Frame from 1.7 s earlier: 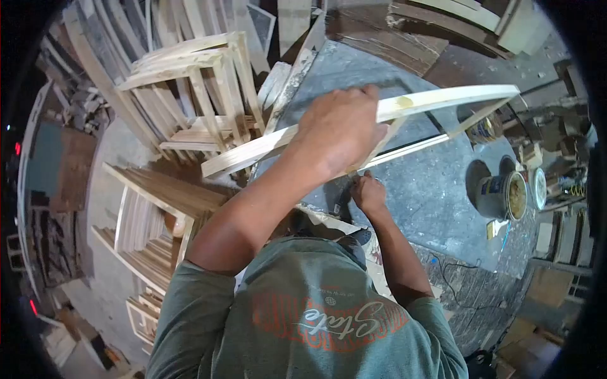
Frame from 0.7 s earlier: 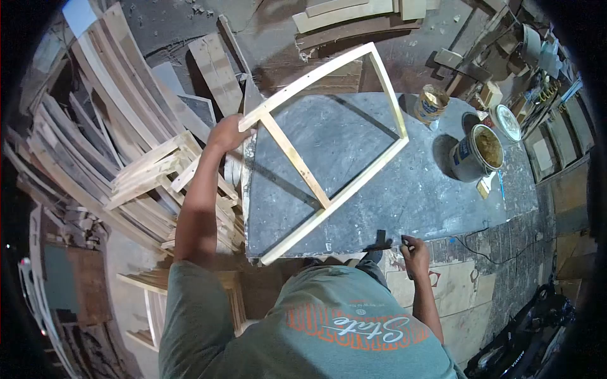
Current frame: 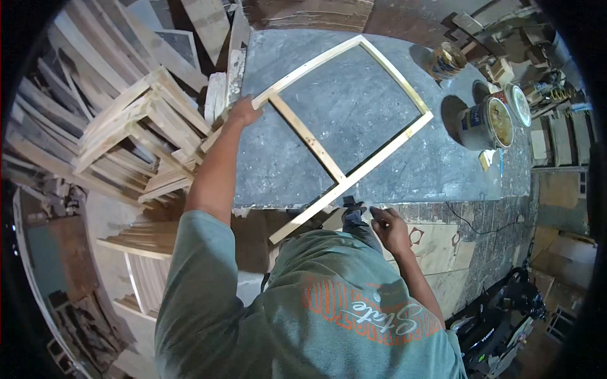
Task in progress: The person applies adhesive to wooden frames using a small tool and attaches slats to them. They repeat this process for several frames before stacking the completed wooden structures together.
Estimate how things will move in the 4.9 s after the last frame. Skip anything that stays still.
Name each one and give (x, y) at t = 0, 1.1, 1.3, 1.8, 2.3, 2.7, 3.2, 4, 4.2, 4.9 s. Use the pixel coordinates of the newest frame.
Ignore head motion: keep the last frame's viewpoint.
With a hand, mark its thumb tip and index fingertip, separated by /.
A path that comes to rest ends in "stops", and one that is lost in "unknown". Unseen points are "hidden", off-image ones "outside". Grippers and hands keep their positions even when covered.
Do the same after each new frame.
green-handled putty knife: (376, 218) (339, 203) (341, 199) (357, 154) (293, 83) (297, 77) (298, 88) (311, 67) (315, 75) (313, 77)
left hand: (260, 110)/(250, 96) (287, 225)/(275, 231) (294, 223)/(283, 229) (312, 226)/(299, 236) (259, 157)/(239, 164) (259, 157)/(239, 165) unknown
right hand: (375, 223)/(374, 210) (339, 214)/(337, 202) (340, 212)/(339, 201) (360, 161)/(352, 148) (298, 89)/(292, 84) (300, 80)/(295, 75) (301, 91)/(296, 87) (315, 71)/(307, 63) (316, 80)/(311, 70) (313, 80)/(308, 74)

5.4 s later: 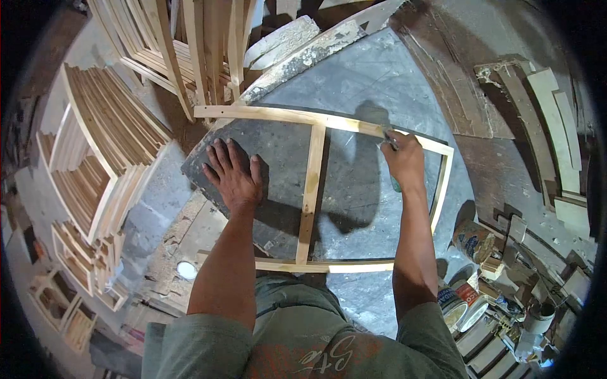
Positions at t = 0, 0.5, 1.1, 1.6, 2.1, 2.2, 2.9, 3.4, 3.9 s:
green-handled putty knife: (392, 143) (390, 135) (390, 150) (395, 141) (364, 132) (303, 124) (220, 118) (225, 120) (213, 102)
right hand: (383, 148)/(389, 134) (393, 145)/(385, 133) (389, 156)/(386, 139) (399, 153)/(395, 138) (367, 141)/(360, 124) (306, 136)/(299, 117) (222, 129)/(223, 114) (226, 131)/(227, 116) (220, 107)/(212, 99)

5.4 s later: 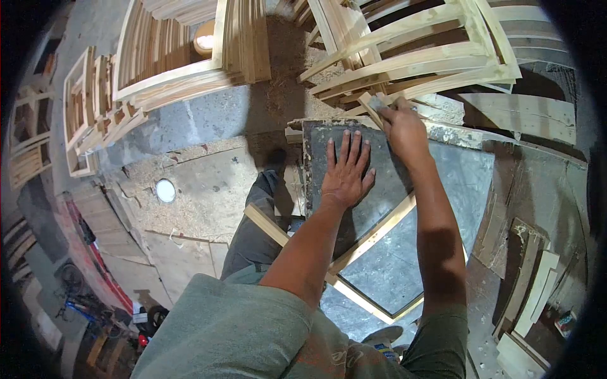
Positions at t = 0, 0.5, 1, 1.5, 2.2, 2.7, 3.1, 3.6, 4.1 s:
light wooden frame with crossbar: (374, 235) (374, 235) (374, 235) (374, 235) (391, 248) (440, 315) (415, 333) (418, 303) (417, 301)
green-handled putty knife: (381, 108) (394, 129) (424, 208) (350, 328) (383, 359) (382, 361) (376, 355) (367, 338) (395, 338)
right hand: (388, 121)/(383, 110) (398, 143)/(395, 131) (429, 215)/(428, 203) (343, 330)/(351, 324) (388, 362)/(393, 356) (392, 363)/(398, 357) (386, 355)/(393, 349) (376, 338)/(381, 330) (389, 340)/(399, 332)

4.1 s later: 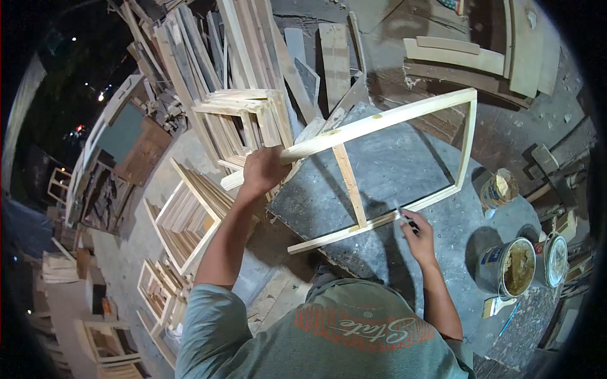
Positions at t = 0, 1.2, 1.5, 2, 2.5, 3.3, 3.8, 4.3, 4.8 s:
light wooden frame with crossbar: (350, 185) (341, 189) (337, 201) (340, 212) (347, 202) stops
green-handled putty knife: (408, 219) (454, 247) (455, 251) (444, 223) (445, 222) (442, 226) (444, 226) (448, 220) (466, 215)
left hand: (288, 166)/(282, 160) (294, 154)/(288, 151) (299, 167)/(297, 160) (301, 174)/(301, 167) (355, 202)/(357, 190) (385, 258)/(394, 238) stops
right hand: (402, 225)/(403, 213) (450, 251)/(454, 241) (450, 251)/(455, 244) (440, 231)/(441, 223) (440, 231)/(441, 222) (437, 230)/(440, 228) (443, 235)/(442, 228) (444, 228)/(445, 227) (456, 219)/(455, 219)

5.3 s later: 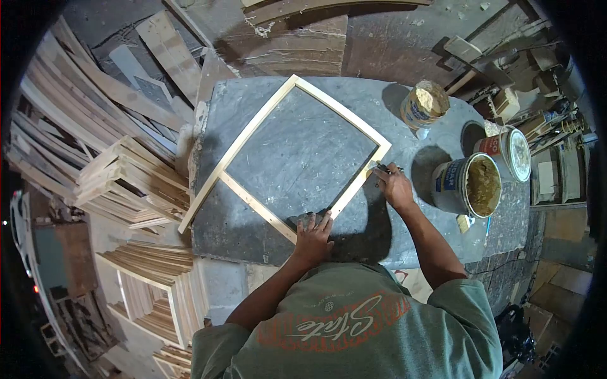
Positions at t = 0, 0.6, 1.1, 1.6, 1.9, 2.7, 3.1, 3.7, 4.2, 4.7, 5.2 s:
green-handled putty knife: (381, 169) (482, 163) (492, 178) (500, 190) (443, 206) (345, 220) (349, 233) (330, 230) (332, 228) (365, 198) (304, 256)
left hand: (330, 244)/(330, 218) (332, 246)/(329, 220) (334, 246)/(329, 219) (304, 234)/(297, 216) (275, 246)/(258, 233) (293, 265)/(267, 243) (293, 265)/(266, 242) (294, 265)/(267, 242) (292, 265)/(267, 243) (293, 265)/(267, 243) (286, 271)/(267, 244)
right hand: (381, 182)/(376, 169) (479, 172)/(477, 162) (457, 193)/(456, 195) (507, 186)/(501, 186) (447, 212)/(439, 203) (343, 229)/(343, 216) (342, 234)/(340, 220) (337, 243)/(327, 234) (333, 234)/(328, 232) (368, 203)/(357, 198) (315, 262)/(302, 255)

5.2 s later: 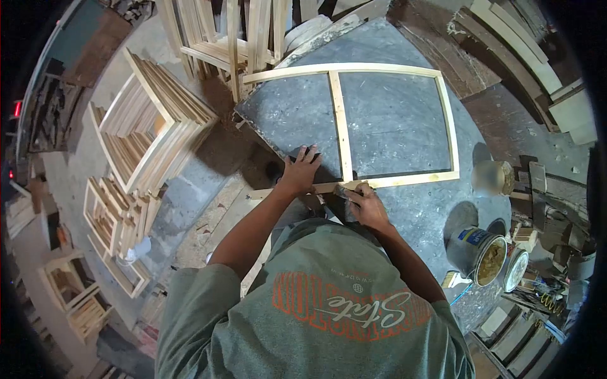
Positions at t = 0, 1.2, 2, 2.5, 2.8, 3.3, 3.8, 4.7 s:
green-handled putty knife: (347, 193) (352, 194) (352, 146) (349, 149) (348, 149) (350, 146) (345, 116) (390, 190)
right hand: (351, 206)/(347, 191) (349, 204)/(351, 190) (356, 160)/(353, 146) (349, 160)/(348, 147) (345, 161)/(347, 150) (346, 153)/(349, 143) (339, 120)/(341, 112) (385, 190)/(385, 178)

